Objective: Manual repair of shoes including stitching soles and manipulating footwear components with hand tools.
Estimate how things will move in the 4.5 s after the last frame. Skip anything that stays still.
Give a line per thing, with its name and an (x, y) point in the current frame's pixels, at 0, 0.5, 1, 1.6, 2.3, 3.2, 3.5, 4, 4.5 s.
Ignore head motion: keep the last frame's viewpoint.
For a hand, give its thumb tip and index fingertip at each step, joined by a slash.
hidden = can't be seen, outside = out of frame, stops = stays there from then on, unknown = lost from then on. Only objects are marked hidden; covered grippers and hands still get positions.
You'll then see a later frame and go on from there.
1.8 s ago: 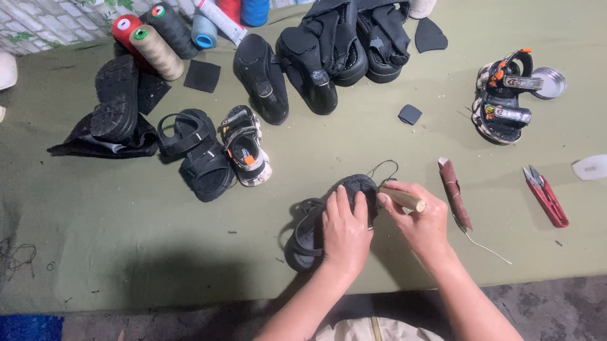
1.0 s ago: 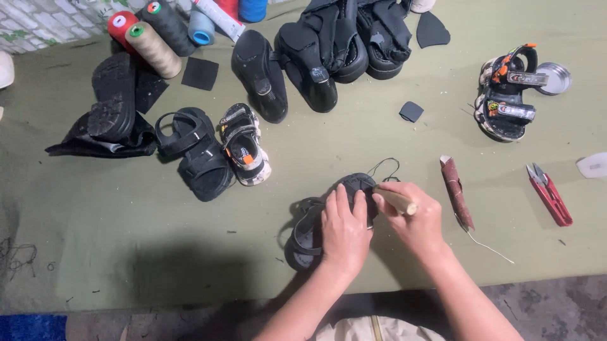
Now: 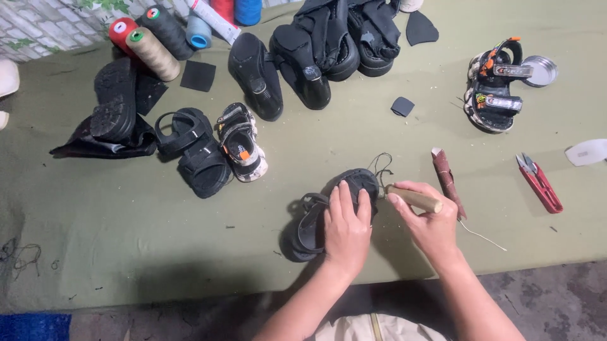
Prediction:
wooden-handled stitching awl: (415, 199) (414, 196) (417, 194) (398, 193) (378, 168) (401, 204) (417, 198) (400, 199) (403, 195)
left hand: (357, 204)/(362, 193) (358, 205)/(363, 194) (359, 206)/(364, 195) (356, 203)/(360, 191) (359, 210)/(355, 183) stops
right hand: (392, 196)/(397, 187) (391, 195)/(396, 186) (394, 193)/(401, 183) (378, 188)/(383, 181) (363, 169)/(369, 163) (378, 196)/(380, 186) (393, 193)/(397, 185) (377, 192)/(382, 184) (381, 190)/(386, 182)

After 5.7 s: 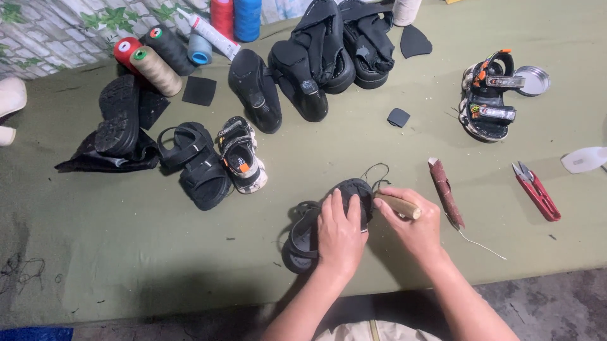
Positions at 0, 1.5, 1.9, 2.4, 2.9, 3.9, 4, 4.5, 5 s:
wooden-handled stitching awl: (398, 206) (398, 206) (397, 206) (398, 205) (388, 186) (412, 197) (414, 197) (401, 202) (401, 200)
right hand: (376, 201)/(380, 191) (377, 202)/(380, 192) (376, 201)/(379, 192) (377, 200)/(380, 191) (370, 182)/(376, 180) (388, 194)/(392, 184) (391, 196)/(395, 186) (379, 201)/(383, 192) (380, 199)/(385, 190)

